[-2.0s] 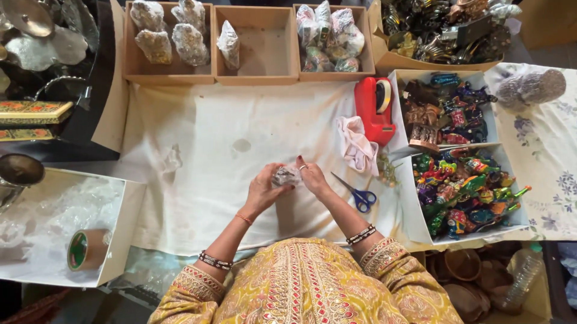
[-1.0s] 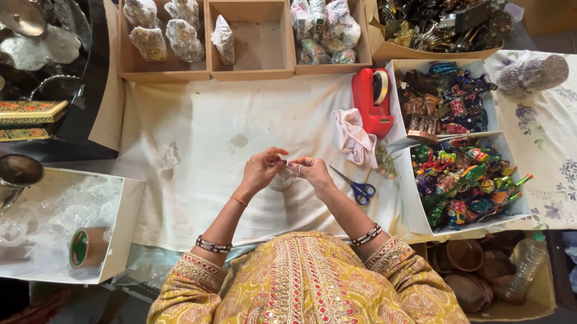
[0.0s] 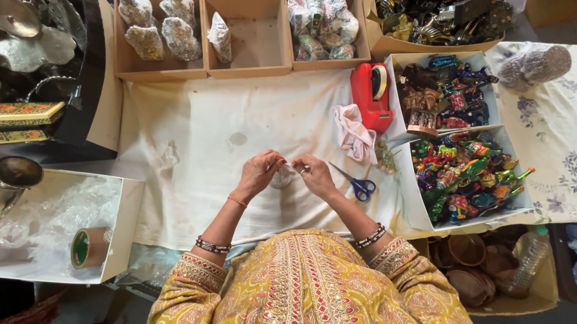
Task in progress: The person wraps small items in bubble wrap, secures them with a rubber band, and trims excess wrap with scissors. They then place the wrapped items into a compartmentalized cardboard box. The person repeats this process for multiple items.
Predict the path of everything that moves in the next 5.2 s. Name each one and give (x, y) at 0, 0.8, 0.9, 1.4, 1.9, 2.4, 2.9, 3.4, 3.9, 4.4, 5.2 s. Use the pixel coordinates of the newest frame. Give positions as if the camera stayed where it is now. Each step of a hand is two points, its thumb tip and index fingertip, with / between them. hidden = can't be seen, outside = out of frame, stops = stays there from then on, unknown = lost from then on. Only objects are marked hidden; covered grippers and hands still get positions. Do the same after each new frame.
right hand: (295, 166)/(294, 162) (290, 169)/(287, 165) (288, 170)/(287, 165) (288, 169)/(286, 164) (292, 169)/(285, 163) (289, 168)/(289, 163) (292, 166)/(290, 163) (319, 153)/(319, 151) (384, 119)/(383, 118) (378, 109)/(381, 111) (379, 116)/(378, 117)

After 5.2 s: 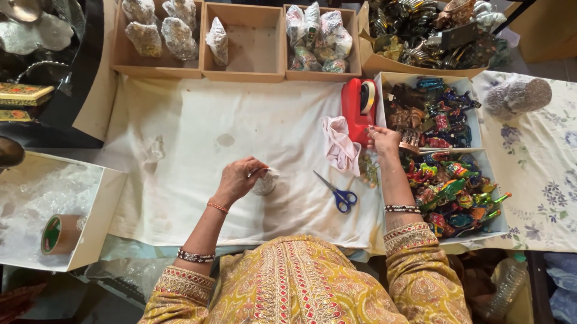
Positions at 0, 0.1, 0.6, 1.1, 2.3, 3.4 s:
right hand: (370, 127)/(369, 128) (369, 132)/(368, 132) (368, 135)/(369, 135) (330, 146)/(329, 142) (275, 171)/(276, 170) (272, 175)/(268, 170)

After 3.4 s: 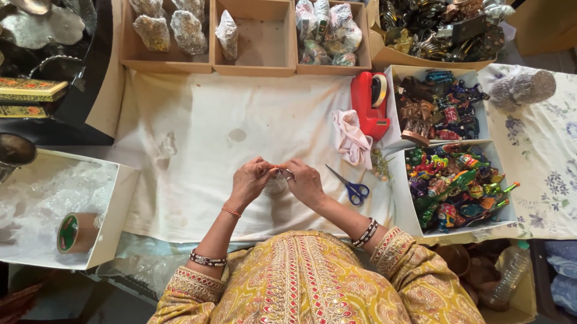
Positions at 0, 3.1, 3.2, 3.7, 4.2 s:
left hand: (276, 170)/(275, 169) (277, 199)/(268, 166) (278, 197)/(269, 169) (277, 193)/(258, 168) (284, 186)/(253, 176)
right hand: (283, 172)/(279, 167) (358, 277)/(358, 274) (358, 261)/(358, 258) (315, 192)/(316, 190) (304, 184)/(306, 183)

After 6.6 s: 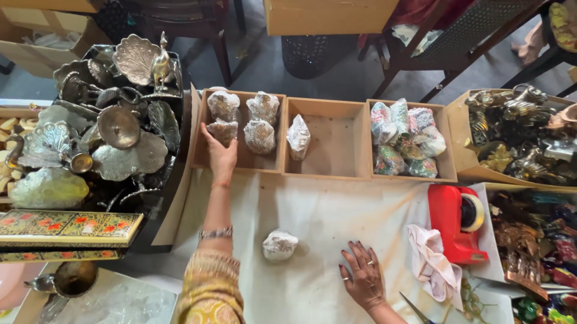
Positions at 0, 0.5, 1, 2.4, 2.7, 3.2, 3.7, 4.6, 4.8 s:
bubble-wrapped figurine: (279, 246) (279, 246) (279, 246) (221, 147) (218, 149) (211, 147) stops
left hand: (236, 140)/(204, 124) (264, 212)/(258, 193) (290, 260)/(269, 226) (227, 148)/(213, 136) (225, 150)/(206, 132) (255, 236)/(236, 217) (305, 299)/(294, 276) (315, 318)/(301, 298) outside/(306, 307)
right hand: (343, 266)/(345, 251) (343, 268)/(345, 254) (344, 269)/(345, 256) (343, 268)/(344, 254) (342, 267)/(343, 254) (342, 265)/(343, 253) (346, 268)/(349, 255) outside outside

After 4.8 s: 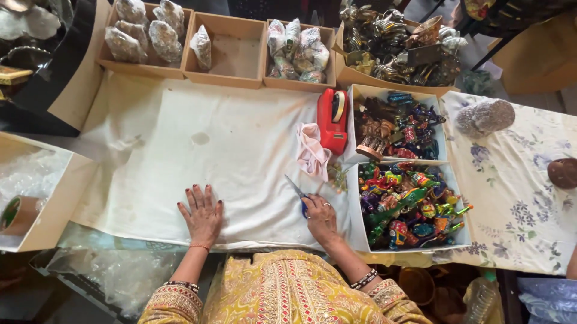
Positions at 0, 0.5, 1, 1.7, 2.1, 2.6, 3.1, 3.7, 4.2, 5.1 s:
left hand: (219, 203)/(206, 185) (223, 206)/(211, 186) (220, 213)/(216, 192) (216, 212)/(214, 190) (193, 213)/(188, 194) (109, 256)/(99, 255) (131, 236)/(123, 235) (102, 258)/(98, 253) (128, 262)/(127, 256) (136, 260)/(132, 256)
right hand: (309, 213)/(303, 199) (302, 199)/(302, 190) (303, 156)/(305, 140) (358, 143)/(363, 135) (273, 188)/(274, 176) (273, 190)/(272, 179) (277, 196)/(277, 184) (246, 185)/(246, 177) (300, 160)/(305, 145) (144, 266)/(132, 260)

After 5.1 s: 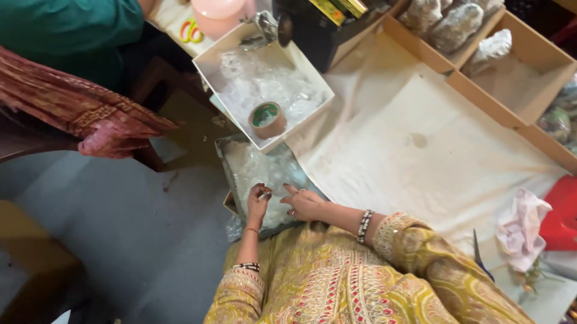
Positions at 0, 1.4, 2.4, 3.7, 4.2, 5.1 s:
clear plastic wrap sheet: (276, 187) (372, 178) (502, 252) (481, 255) (465, 233) (467, 245)
left hand: (270, 195)/(269, 189) (252, 170)/(249, 167) (473, 240)/(468, 236) (458, 235)/(455, 236) (451, 210)/(456, 204) (460, 237)/(466, 224)
right hand: (289, 215)/(282, 202) (415, 192)/(401, 188) (495, 273)/(519, 268) (514, 273)/(513, 273) (497, 256)/(496, 251) (507, 236)/(492, 236)

